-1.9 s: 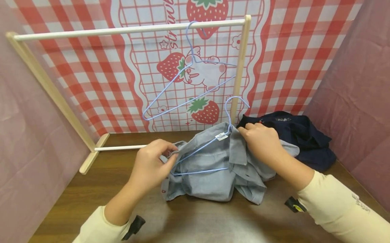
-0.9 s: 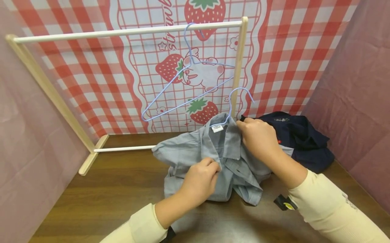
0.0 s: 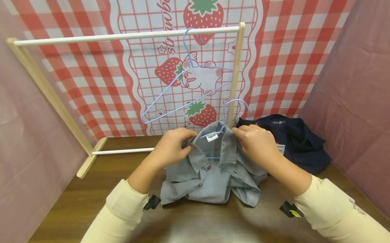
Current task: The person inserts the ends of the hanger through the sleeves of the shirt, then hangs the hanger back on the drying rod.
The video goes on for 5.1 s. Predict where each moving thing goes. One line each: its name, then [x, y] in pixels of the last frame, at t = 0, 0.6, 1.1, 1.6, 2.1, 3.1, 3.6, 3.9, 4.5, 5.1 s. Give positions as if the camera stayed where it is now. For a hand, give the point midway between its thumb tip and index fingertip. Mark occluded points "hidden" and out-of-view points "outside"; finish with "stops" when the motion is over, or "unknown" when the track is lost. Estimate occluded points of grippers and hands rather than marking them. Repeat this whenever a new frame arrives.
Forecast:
gray shirt with red buttons: [215, 170] [214, 171] [214, 171] [216, 171] [216, 170] [198, 166] [183, 169] [175, 169] [164, 172] [162, 173]
light blue wire hanger: [221, 135] [218, 136] [216, 138] [218, 136] [217, 135] [177, 134] [157, 137] [147, 138] [134, 141] [133, 142]
left hand: [199, 141] [201, 138] [201, 136] [201, 141] [196, 142] [160, 144] [140, 150] [131, 152] [120, 158] [118, 158]
right hand: [238, 133] [235, 136] [242, 138] [244, 137] [244, 135] [261, 120] [255, 117] [250, 113] [237, 101] [234, 98]

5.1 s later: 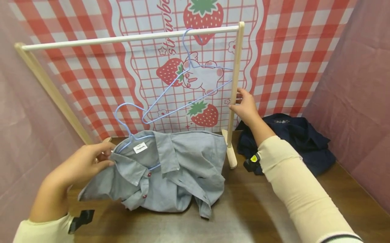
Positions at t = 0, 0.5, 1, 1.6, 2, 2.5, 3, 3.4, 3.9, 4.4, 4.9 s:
gray shirt with red buttons: [163, 172] [159, 173] [152, 168] [144, 159] [137, 150] [130, 144] [122, 131] [120, 122] [123, 130] stops
light blue wire hanger: [135, 142] [132, 141] [126, 136] [117, 125] [110, 114] [103, 106] [91, 84] [86, 70] [93, 82] stops
left hand: [120, 158] [118, 157] [113, 149] [105, 137] [97, 127] [87, 118] [73, 100] [69, 87] [78, 95] [80, 96] [77, 98]
right hand: [235, 98] [234, 100] [234, 100] [234, 101] [235, 101] [235, 100] [234, 101] [235, 101] [235, 101] [235, 102] [238, 106]

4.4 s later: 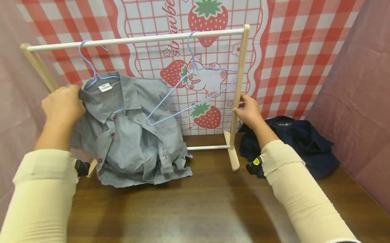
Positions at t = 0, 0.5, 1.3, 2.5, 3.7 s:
left hand: [85, 97] [82, 98] [149, 146] [223, 154] [254, 149]
right hand: [238, 104] [241, 108] [255, 130] [298, 143] [325, 137]

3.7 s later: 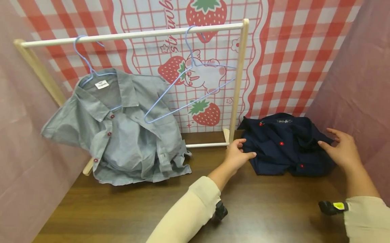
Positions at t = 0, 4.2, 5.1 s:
navy shirt with red buttons: [286, 145] [287, 162] [274, 160]
left hand: [254, 146] [254, 155] [243, 152]

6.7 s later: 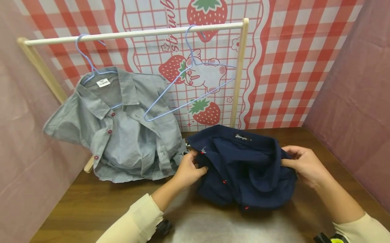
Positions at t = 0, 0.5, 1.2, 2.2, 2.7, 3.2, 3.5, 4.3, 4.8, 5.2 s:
navy shirt with red buttons: [243, 167] [228, 169] [218, 170] [221, 176] [221, 176] [221, 176] [220, 176] [225, 169] [225, 155] [223, 163]
left hand: [211, 159] [195, 166] [185, 167] [183, 173] [177, 155] [191, 142] [194, 145] [185, 132] [179, 111] [179, 122]
right hand: [279, 158] [264, 158] [255, 155] [261, 157] [262, 156] [251, 166] [254, 165] [280, 140] [291, 108] [280, 120]

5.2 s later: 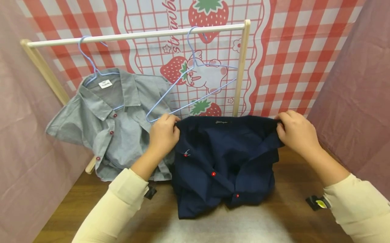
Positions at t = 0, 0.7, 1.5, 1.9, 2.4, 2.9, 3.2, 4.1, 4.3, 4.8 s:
light blue wire hanger: [197, 84] [197, 84] [197, 84] [197, 84] [198, 85] [198, 79] [195, 73] [175, 95] [171, 99] [174, 119]
left hand: [180, 123] [185, 137] [172, 98] [173, 90] [178, 85] [176, 80] [173, 76] [151, 93] [147, 98] [148, 113]
right hand: [281, 121] [281, 125] [282, 125] [281, 126] [281, 128] [280, 130] [279, 131] [279, 132] stops

